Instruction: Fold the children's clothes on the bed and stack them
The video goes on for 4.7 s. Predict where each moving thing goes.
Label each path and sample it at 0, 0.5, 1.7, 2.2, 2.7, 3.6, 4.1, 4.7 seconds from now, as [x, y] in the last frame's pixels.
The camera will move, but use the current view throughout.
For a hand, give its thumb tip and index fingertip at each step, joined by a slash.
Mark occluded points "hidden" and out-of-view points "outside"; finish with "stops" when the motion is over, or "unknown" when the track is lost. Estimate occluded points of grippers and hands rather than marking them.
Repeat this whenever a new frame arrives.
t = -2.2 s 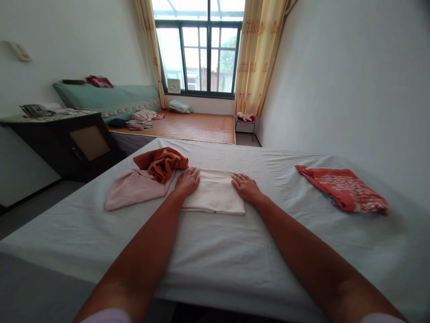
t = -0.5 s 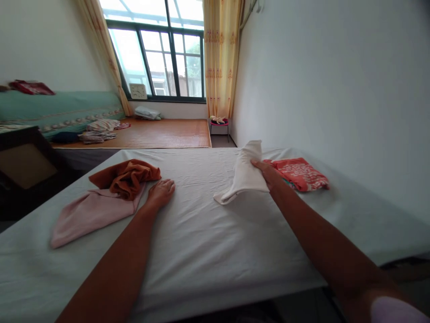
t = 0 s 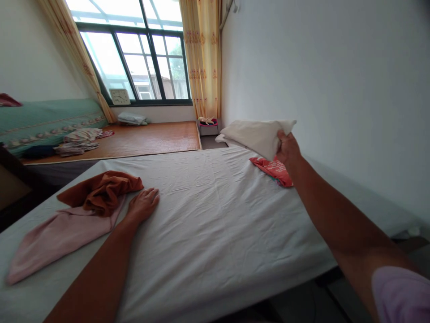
folded white garment: [257, 137] [285, 168] stops
orange child's T-shirt: [102, 191] [102, 191] [111, 192] [197, 176] [196, 193] [203, 198] [210, 192] [207, 193]
left hand: [157, 196]/[158, 191] [157, 196]/[158, 190] [122, 186]/[119, 188] [192, 129]/[192, 127] [169, 208]/[170, 202] [153, 184]/[153, 188] [171, 210]/[174, 212] [171, 204]/[174, 196]
right hand: [277, 129]/[278, 127] [305, 176]/[301, 181] [199, 209]/[199, 212] [202, 216]/[202, 218] [204, 212]/[202, 201] [222, 178]/[222, 175] [231, 173]/[230, 172] [214, 208]/[207, 205]

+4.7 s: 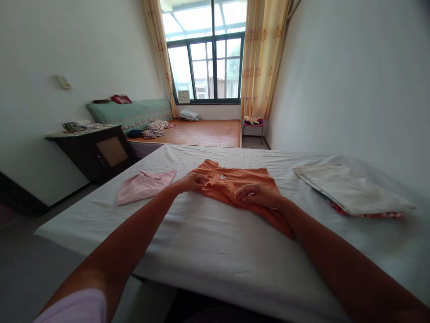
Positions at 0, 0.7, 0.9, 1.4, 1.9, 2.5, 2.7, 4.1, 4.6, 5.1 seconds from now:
orange child's T-shirt: [239, 188] [240, 194] [238, 195] [226, 192] [229, 192] [225, 170] [228, 191] [232, 185] [231, 187] [231, 189]
left hand: [206, 188]/[209, 182] [219, 198]/[225, 189] [198, 208]/[198, 207] [171, 219]/[183, 212] [191, 163]/[191, 162] [177, 176]/[180, 174] [179, 221]/[183, 221] [197, 177]/[199, 169] [195, 189]/[198, 184] [214, 192]/[220, 185]
right hand: [242, 202]/[236, 198] [258, 234]/[248, 226] [282, 241]/[265, 213] [299, 191]/[293, 192] [270, 169]/[269, 163] [285, 178]/[284, 178] [284, 217]/[282, 219] [274, 187]/[269, 179] [274, 200]/[269, 195] [247, 205]/[239, 196]

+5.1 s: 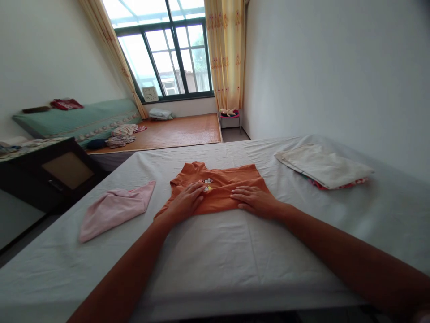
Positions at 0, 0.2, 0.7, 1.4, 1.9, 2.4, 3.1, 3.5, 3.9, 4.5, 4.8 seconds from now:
left hand: [203, 197]/[208, 188] [200, 197]/[200, 184] [186, 191]/[186, 183] [184, 167]/[185, 169] [192, 159]/[190, 157] [196, 162]/[194, 161] [182, 187]/[182, 188] [172, 177]/[173, 175] [177, 182]/[181, 180] [168, 182]/[174, 177] [199, 185]/[203, 179]
right hand: [240, 204]/[230, 196] [246, 197]/[240, 187] [242, 180]/[240, 179] [248, 170]/[247, 169] [249, 165]/[248, 162] [252, 167]/[248, 164] [261, 178]/[257, 178] [251, 168]/[243, 170] [240, 179]/[235, 177] [241, 178]/[236, 175] [232, 184]/[225, 180]

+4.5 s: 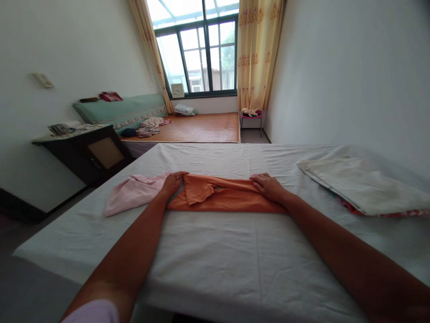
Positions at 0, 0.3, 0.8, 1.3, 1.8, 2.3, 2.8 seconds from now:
left hand: [182, 175]/[188, 171] [211, 183]/[215, 177] [209, 187]/[207, 178] [211, 188]/[214, 180] [206, 186]/[206, 178] [204, 187]/[205, 179] [202, 187]/[206, 181]
right hand: [255, 183]/[250, 179] [244, 188]/[238, 182] [249, 187]/[244, 181] [243, 191]/[237, 183] [248, 188]/[244, 181] [263, 184]/[261, 180] [269, 187]/[273, 182]

